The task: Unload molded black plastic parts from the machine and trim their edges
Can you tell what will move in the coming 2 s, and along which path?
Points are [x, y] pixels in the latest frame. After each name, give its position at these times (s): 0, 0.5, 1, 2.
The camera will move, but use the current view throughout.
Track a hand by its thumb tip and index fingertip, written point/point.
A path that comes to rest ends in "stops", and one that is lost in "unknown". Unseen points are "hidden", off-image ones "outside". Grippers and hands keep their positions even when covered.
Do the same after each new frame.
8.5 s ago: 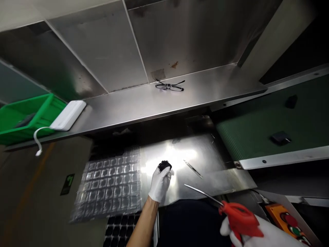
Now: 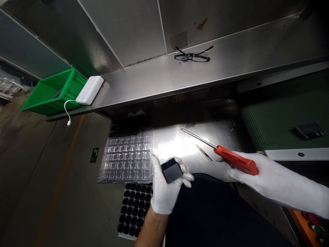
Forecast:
red air blow gun: hidden [229, 161] [228, 159] [236, 168]
black plastic charger shell: [172, 170] [175, 173] [178, 175] [179, 174]
left hand: [154, 154]/[181, 162] [160, 153]/[184, 166] [168, 154]/[188, 168] [171, 154]/[190, 169]

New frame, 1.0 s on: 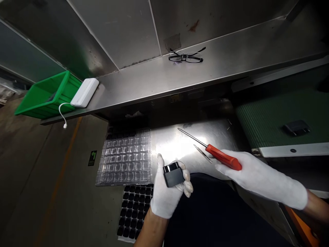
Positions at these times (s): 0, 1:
red air blow gun: [223, 157] [230, 166]
right hand: [214, 164]/[215, 167] [220, 176]/[230, 183]

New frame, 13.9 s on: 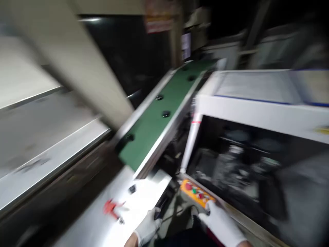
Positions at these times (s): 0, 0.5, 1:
right hand: [204, 216]/[205, 213] outside outside

